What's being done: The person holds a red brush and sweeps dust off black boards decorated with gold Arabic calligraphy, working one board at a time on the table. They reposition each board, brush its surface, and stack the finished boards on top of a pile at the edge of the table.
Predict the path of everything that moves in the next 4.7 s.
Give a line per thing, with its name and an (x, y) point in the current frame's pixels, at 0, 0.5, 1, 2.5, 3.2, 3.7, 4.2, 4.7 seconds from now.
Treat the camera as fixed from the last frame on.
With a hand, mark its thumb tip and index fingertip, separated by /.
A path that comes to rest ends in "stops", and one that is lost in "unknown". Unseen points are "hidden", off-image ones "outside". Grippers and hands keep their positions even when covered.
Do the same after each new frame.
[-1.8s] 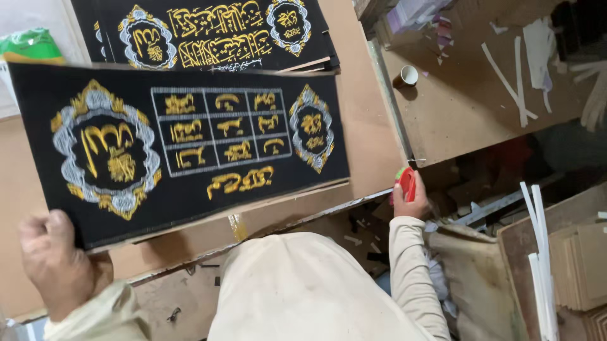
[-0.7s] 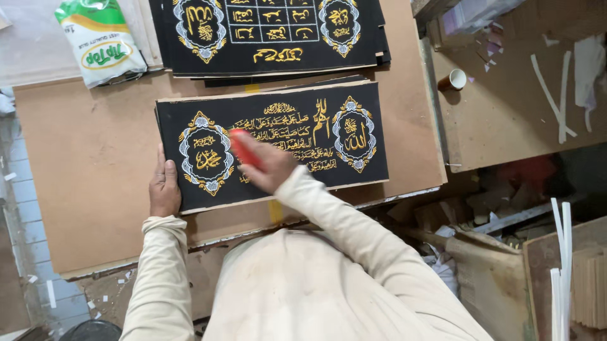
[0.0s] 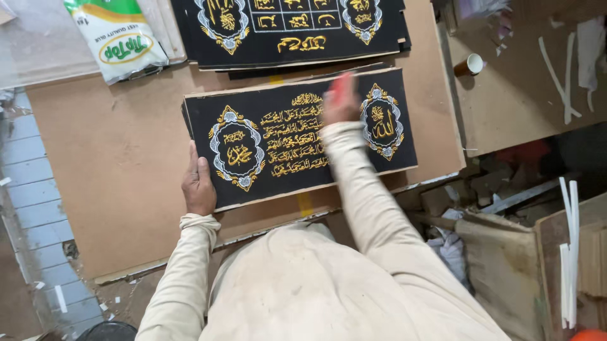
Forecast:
red hand brush: (340, 89) (345, 132) (229, 213) (439, 138) (431, 107) (229, 133) (338, 86) (254, 138)
black board with lines of gold script: (303, 139) (303, 139) (303, 139) outside stops
left hand: (200, 153)/(191, 135) (201, 157)/(192, 139) (201, 166)/(193, 150) (141, 53)/(116, 48) (218, 158)/(188, 141) (204, 156)/(188, 138) (200, 156)/(188, 138) (204, 160)/(194, 142)
right hand: (329, 86)/(351, 56) (340, 139)/(353, 116) (251, 220)/(233, 204) (431, 134)/(453, 120) (412, 108)/(439, 91) (241, 140)/(230, 110) (326, 86)/(345, 59) (261, 155)/(258, 128)

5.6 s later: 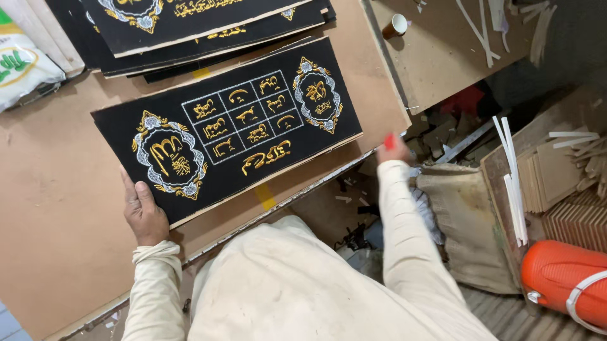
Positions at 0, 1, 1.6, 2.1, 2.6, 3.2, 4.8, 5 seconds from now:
red hand brush: (389, 142) (393, 124) (360, 116) (357, 85) (206, 109) (193, 231) (91, 92) (41, 120)
black board with calligraphy grid: (239, 128) (228, 132) outside (214, 2) stops
left hand: (140, 181)/(124, 162) (98, 197)/(101, 193) outside (131, 165)/(107, 156) (130, 172)/(113, 156) (132, 174)/(117, 158) (162, 222)/(160, 219) (158, 221)/(148, 214)
right hand: (379, 137)/(394, 121) (384, 122)/(403, 102) (351, 117)/(365, 93) (344, 89)/(359, 65) (216, 116)/(205, 80) (216, 229)/(189, 217) (87, 98)/(71, 97) (64, 149)/(13, 140)

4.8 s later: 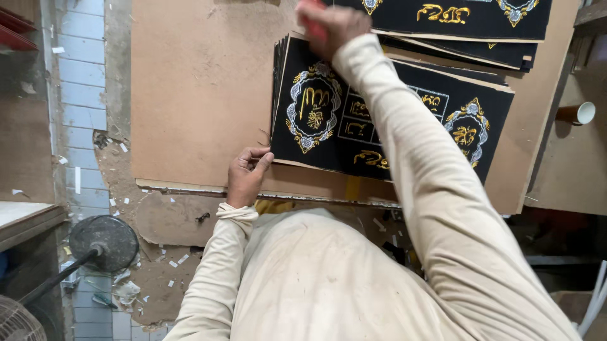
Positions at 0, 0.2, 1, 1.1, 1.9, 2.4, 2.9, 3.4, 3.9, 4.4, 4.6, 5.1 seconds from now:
red hand brush: (311, 19) (271, 21) (395, 140) (391, 166) (520, 227) (514, 215) (327, 116) (574, 120) (174, 87) (547, 194) (393, 129) (524, 222)
black board with calligraphy grid: (387, 118) (387, 118) (387, 118) (387, 118) (491, 17) outside stops
left hand: (270, 156)/(269, 151) (270, 152)/(265, 141) (270, 129)/(262, 127) (270, 132)/(261, 131) (346, 4)/(346, 5) (306, 92)/(283, 73) (296, 96)/(289, 77) (292, 99)/(287, 78) (290, 84)/(274, 74) (288, 103)/(285, 82) (287, 105)/(283, 84) (288, 106)/(281, 109)
right hand: (304, 21)/(295, 14) (265, 54)/(246, 26) (388, 160)/(391, 138) (388, 179)/(391, 162) (510, 227)/(534, 219) (501, 212)/(527, 204) (317, 132)/(323, 90) (561, 109)/(595, 97) (178, 114)/(156, 63) (540, 182)/(576, 175) (384, 148)/(399, 122) (517, 212)/(546, 203)

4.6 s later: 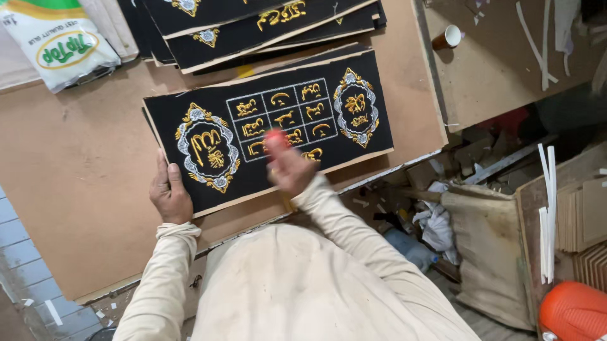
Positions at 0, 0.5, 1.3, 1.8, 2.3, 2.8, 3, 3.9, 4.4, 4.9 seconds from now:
red hand brush: (275, 140) (440, 155) (467, 145) (421, 87) (269, 75) (223, 105) (272, 105) (446, 134) (432, 71) (450, 140)
black board with calligraphy grid: hidden hidden (279, 128) (279, 128) (279, 128) (279, 128) (279, 128) (281, 136) (282, 134) (289, 79)
left hand: (173, 164)/(160, 148) (174, 165)/(170, 170) (96, 38)/(47, 29) (177, 169)/(161, 153) (180, 172)/(161, 153) (181, 177)/(166, 152) (180, 176)/(165, 153) (178, 176)/(167, 159) (173, 173)/(163, 167) (152, 155)/(145, 135)
right hand: (279, 159)/(274, 134) (430, 149)/(448, 130) (457, 148)/(479, 132) (409, 99)/(433, 70) (259, 76)/(282, 42) (219, 117)/(226, 79) (249, 119)/(261, 88) (436, 133)/(460, 119) (424, 71)/(435, 57) (446, 131)/(468, 123)

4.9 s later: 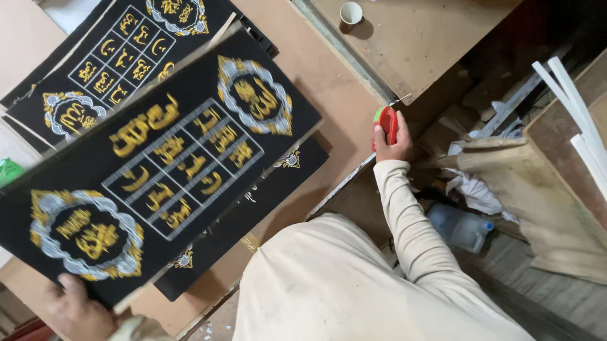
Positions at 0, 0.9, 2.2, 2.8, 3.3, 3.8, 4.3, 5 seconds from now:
red hand brush: (386, 126) (148, 232) (261, 134) (347, 124) (170, 297) (38, 249) (176, 167) (332, 76)
black board with calligraphy grid: (171, 166) (114, 127) stops
black board with large calligraphy: (249, 216) (249, 216) (249, 216) (249, 216) (249, 216) (249, 216) (249, 216) (200, 208)
left hand: (85, 284)/(74, 271) (131, 260)/(120, 249) (142, 259)/(130, 250) (141, 260)/(129, 250) (142, 279)/(132, 274) (175, 287)/(166, 283) (164, 275)/(162, 276) (130, 257)/(121, 265)
right hand: (376, 120)/(398, 100) (157, 246)/(126, 222) (260, 141)/(260, 115) (332, 123)/(338, 98) (188, 304)/(159, 299) (35, 251)/outside (179, 171)/(156, 151) (329, 71)/(333, 52)

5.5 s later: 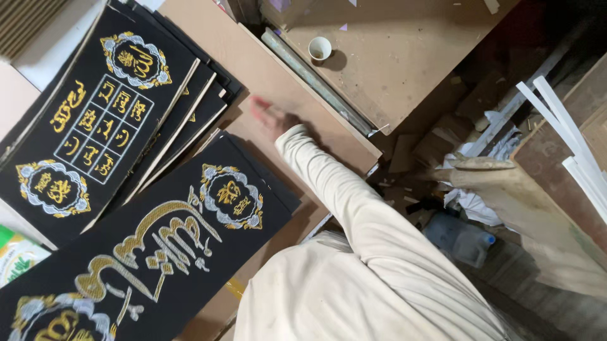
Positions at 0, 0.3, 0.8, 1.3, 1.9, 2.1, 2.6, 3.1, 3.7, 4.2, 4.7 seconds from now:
red hand brush: (258, 108) (231, 103) (408, 136) (410, 158) (130, 321) (152, 284) (150, 260) (223, 142) (228, 140) outside outside
black board with large calligraphy: (142, 265) (35, 221) (45, 133) (113, 146) stops
left hand: (71, 304)/(61, 310) (47, 284)/(36, 289) (57, 230)/(46, 232) unknown
right hand: (256, 111)/(243, 90) (228, 104)/(214, 72) (395, 131)/(414, 110) (400, 156)/(421, 138) (147, 322)/(116, 312) (174, 287)/(150, 280) (161, 268)/(144, 248) (214, 148)/(208, 125) (213, 147)/(218, 116) outside/(53, 334) outside

